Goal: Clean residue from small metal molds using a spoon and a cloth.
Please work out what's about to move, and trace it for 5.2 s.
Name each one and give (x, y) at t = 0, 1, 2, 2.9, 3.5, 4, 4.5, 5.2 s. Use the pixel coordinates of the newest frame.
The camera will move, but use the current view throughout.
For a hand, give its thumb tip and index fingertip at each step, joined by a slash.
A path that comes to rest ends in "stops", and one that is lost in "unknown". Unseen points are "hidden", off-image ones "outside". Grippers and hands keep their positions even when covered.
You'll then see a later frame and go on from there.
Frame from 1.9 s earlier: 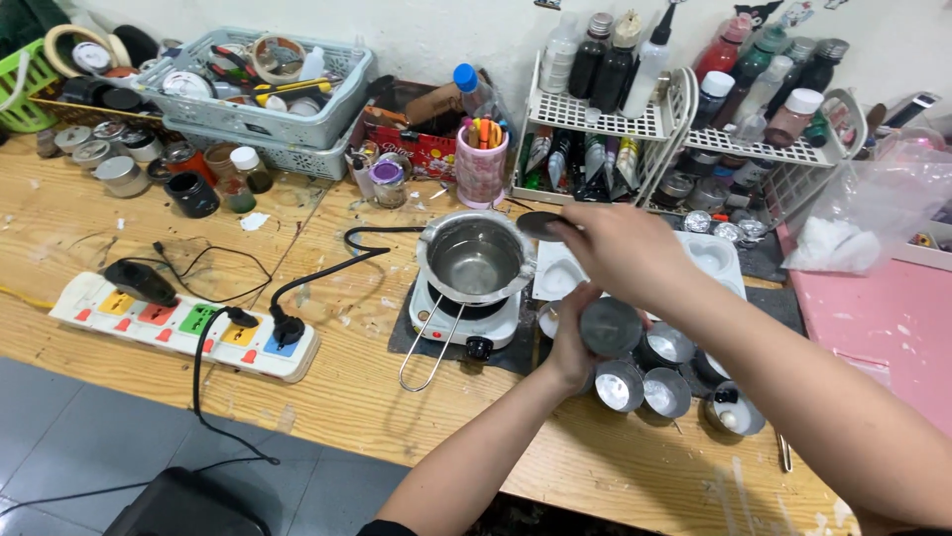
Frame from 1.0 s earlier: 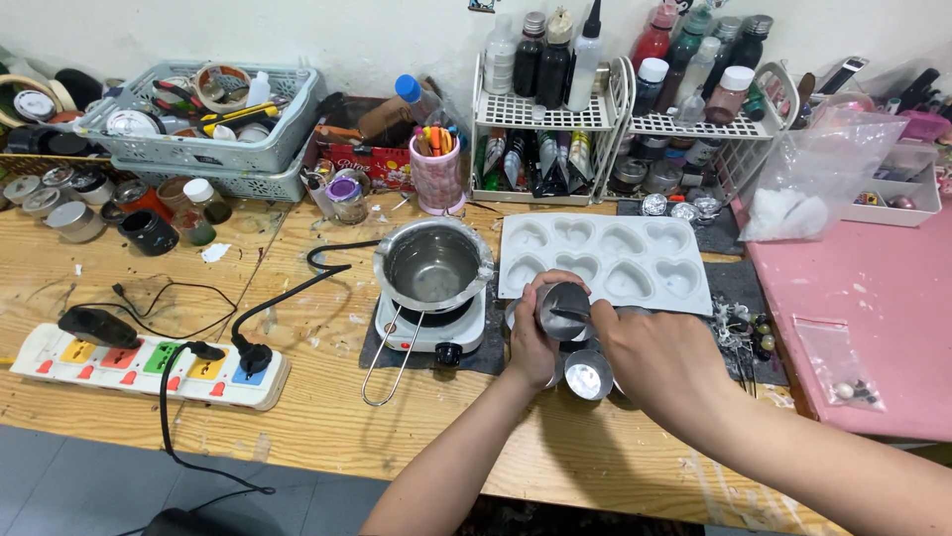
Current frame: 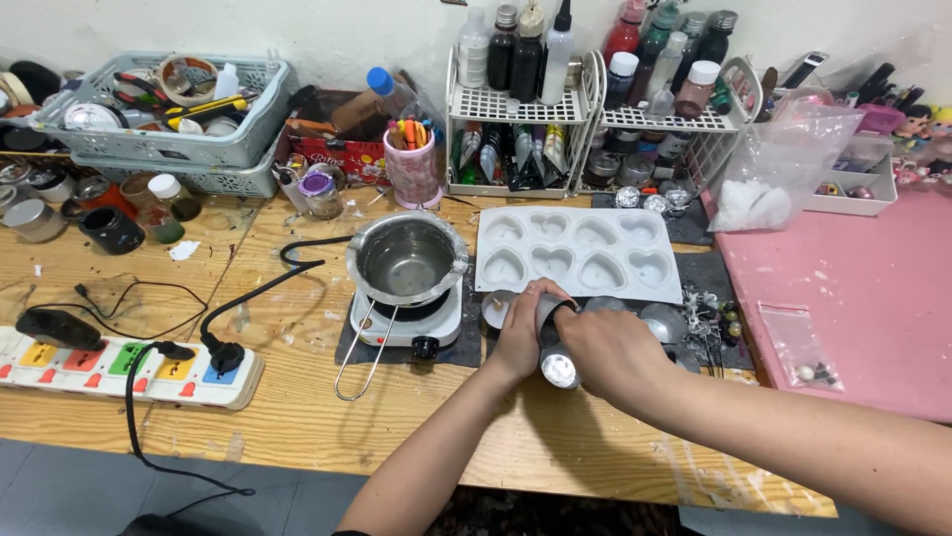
small round metal mold: (552, 314) (554, 316) (539, 301) (532, 298) (534, 299) (547, 312) stops
metal spoon: hidden hidden (559, 281) (545, 251) (551, 289) (566, 296) (572, 289) (567, 297)
left hand: (531, 285)/(564, 304) (542, 293)/(562, 314) (505, 275)/(531, 278) (497, 273)/(541, 275) (503, 278)/(538, 281) (524, 283)/(552, 296) (513, 274)/(546, 289) (527, 283)/(554, 300)
right hand: (591, 352)/(582, 333) (595, 362)/(579, 337) (503, 248)/(519, 283) (545, 266)/(552, 251) (582, 301)/(585, 301) (594, 308)/(591, 302) (600, 303)/(604, 298) (574, 303)/(583, 306)

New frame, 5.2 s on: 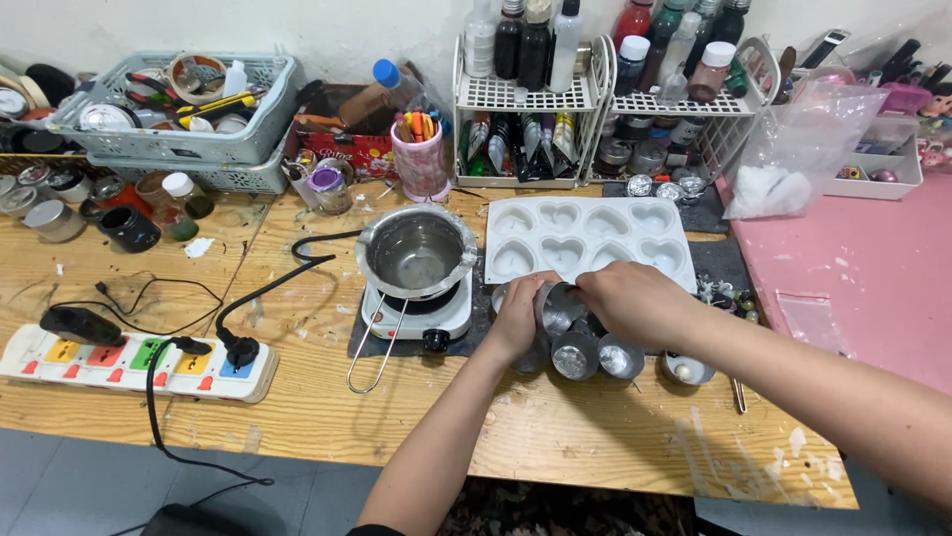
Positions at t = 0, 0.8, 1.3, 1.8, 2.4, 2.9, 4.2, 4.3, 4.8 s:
small round metal mold: (558, 307) (551, 284) (562, 305) (566, 315) (578, 327) (577, 307) (569, 307) (573, 307) (580, 305)
metal spoon: (576, 292) (574, 277) (581, 292) (585, 297) (596, 311) (613, 301) (636, 340) (641, 348) (640, 360)
left hand: (535, 277)/(562, 294) (537, 281)/(555, 258) (545, 269)/(571, 292) (557, 279)/(577, 305) (573, 291)/(600, 332) (557, 272)/(586, 290) (560, 286)/(575, 286) (565, 291)/(579, 288) (556, 282)/(587, 286)
right hand: (583, 298)/(592, 301) (569, 288)/(587, 301) (602, 305)/(606, 300) (585, 308)/(609, 306) (600, 318)/(617, 314) (639, 318)/(633, 298) (581, 318)/(595, 347) (584, 323)/(595, 351) (589, 319)/(596, 351)

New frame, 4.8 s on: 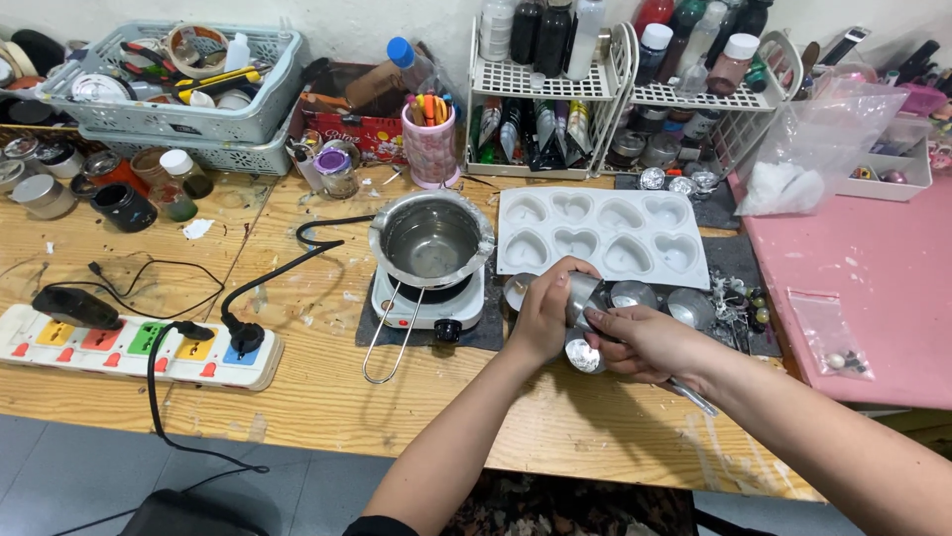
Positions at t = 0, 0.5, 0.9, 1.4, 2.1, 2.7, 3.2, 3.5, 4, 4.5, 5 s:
small round metal mold: (585, 299) (585, 305) (586, 307) (588, 309) (560, 281) (557, 285) (559, 289) (563, 285) (573, 290) (564, 286) (564, 295)
metal spoon: (643, 356) (647, 367) (621, 314) (609, 318) (671, 327) (660, 284) (446, 222) (478, 198) (619, 295) (580, 276) (572, 284)
left hand: (561, 275)/(591, 281) (565, 270)/(598, 291) (564, 270)/(597, 299) (568, 278)/(594, 301) (536, 256)/(565, 293) (532, 258)/(579, 283) (532, 255)/(555, 299) (537, 259)/(582, 290) (541, 260)/(593, 284) (537, 259)/(568, 279) (549, 262)/(560, 308)
right hand: (591, 313)/(598, 346) (602, 313)/(607, 348) (602, 319)/(616, 338) (612, 325)/(626, 330) (643, 338)/(648, 328) (637, 306)/(636, 291) (446, 239)/(454, 228) (483, 219)/(492, 206) (654, 313)/(657, 298) (616, 294)/(619, 292) (606, 289)/(613, 286)

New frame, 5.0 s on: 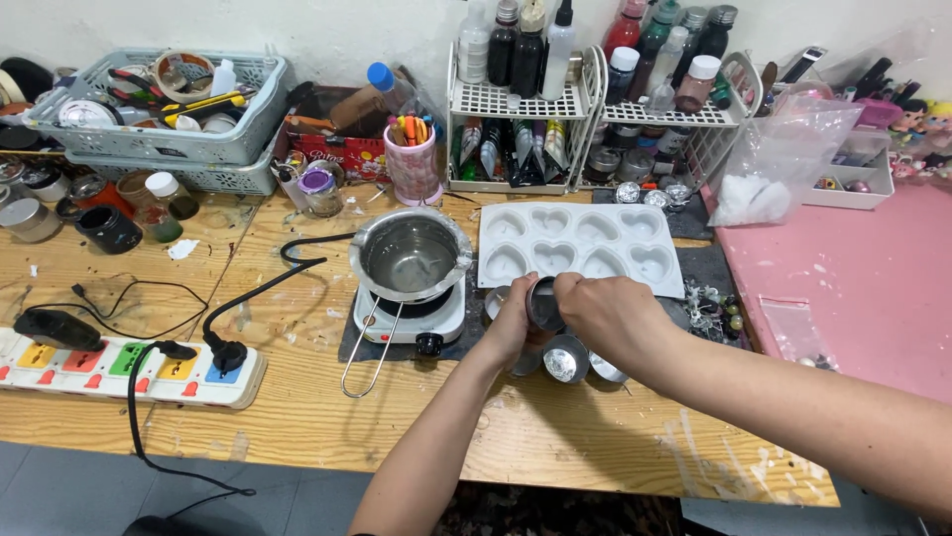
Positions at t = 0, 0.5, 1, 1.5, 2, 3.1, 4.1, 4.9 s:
metal spoon: (550, 293) (557, 300) (562, 293) (556, 292) (567, 283) (630, 355) (537, 263) (432, 227)
left hand: (529, 273)/(541, 318) (549, 279)/(541, 321) (523, 273)/(552, 303) (537, 278)/(546, 312) (529, 267)/(532, 318) (549, 293)/(565, 308) (510, 275)/(534, 297) (530, 277)/(561, 286)
right hand: (584, 298)/(590, 295) (596, 298)/(600, 293) (597, 288)/(599, 284) (588, 291)/(597, 294) (606, 288)/(606, 280) (568, 331)/(593, 358) (491, 235)/(519, 271) (400, 239)/(472, 249)

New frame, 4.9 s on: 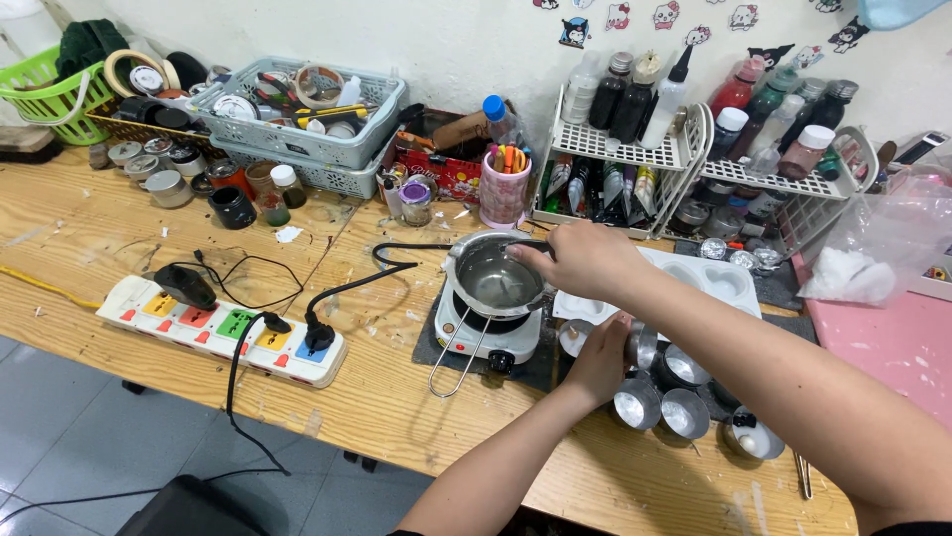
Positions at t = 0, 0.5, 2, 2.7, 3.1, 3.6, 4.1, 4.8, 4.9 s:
small round metal mold: (640, 345) (640, 348) (633, 337) (622, 337) (633, 339) (632, 331) (627, 341) (626, 333) (629, 333)
metal spoon: (541, 249) (539, 248) (608, 248) (680, 338) (687, 331) (676, 337) (647, 326) (666, 318) (658, 322)
left hand: (623, 311)/(650, 326) (628, 316)/(650, 320) (614, 305)/(631, 350) (602, 304)/(645, 339) (608, 311)/(637, 316) (603, 310)/(634, 310) (605, 314)/(628, 327) (597, 305)/(632, 320) (598, 307)/(631, 319)
right hand: (512, 255)/(574, 275) (518, 267)/(567, 268) (587, 263)/(607, 262) (691, 346)/(683, 335) (693, 343)/(689, 335) (686, 350)/(687, 331) (678, 354)/(679, 347) (705, 349)/(706, 334) (696, 347)/(696, 332)

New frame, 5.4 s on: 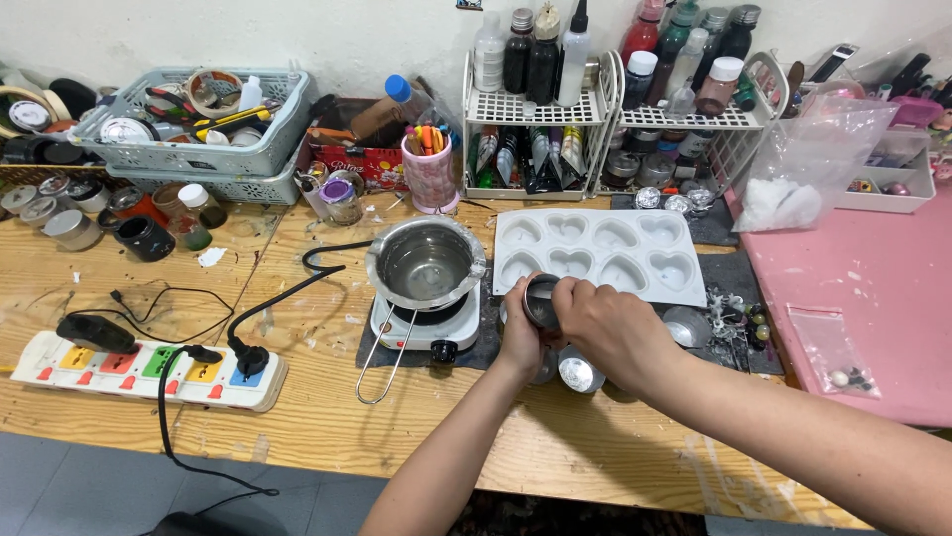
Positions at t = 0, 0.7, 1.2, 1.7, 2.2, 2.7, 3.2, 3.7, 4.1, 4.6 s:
small round metal mold: (541, 302) (556, 314) (542, 307) (548, 318) (560, 316) (562, 318) (569, 319) (567, 313) (563, 313) (564, 306)
metal spoon: (547, 295) (564, 312) (545, 300) (547, 310) (576, 314) (570, 317) (639, 356) (643, 347) (579, 295) (463, 240)
left hand: (517, 278)/(556, 288) (537, 281)/(572, 303) (524, 275)/(556, 304) (543, 284)/(566, 311) (543, 283)/(566, 324) (547, 285)/(577, 306) (557, 291)/(575, 307) (543, 292)/(568, 292) (523, 287)/(551, 294) (531, 281)/(561, 286)
right hand: (580, 319)/(583, 292) (606, 323)/(600, 311) (589, 312)/(590, 296) (582, 308)/(585, 297) (624, 315)/(620, 303) (610, 330)/(609, 311) (580, 334)/(595, 342) (581, 324)/(595, 347) (531, 266)/(538, 302) (445, 266)/(482, 242)

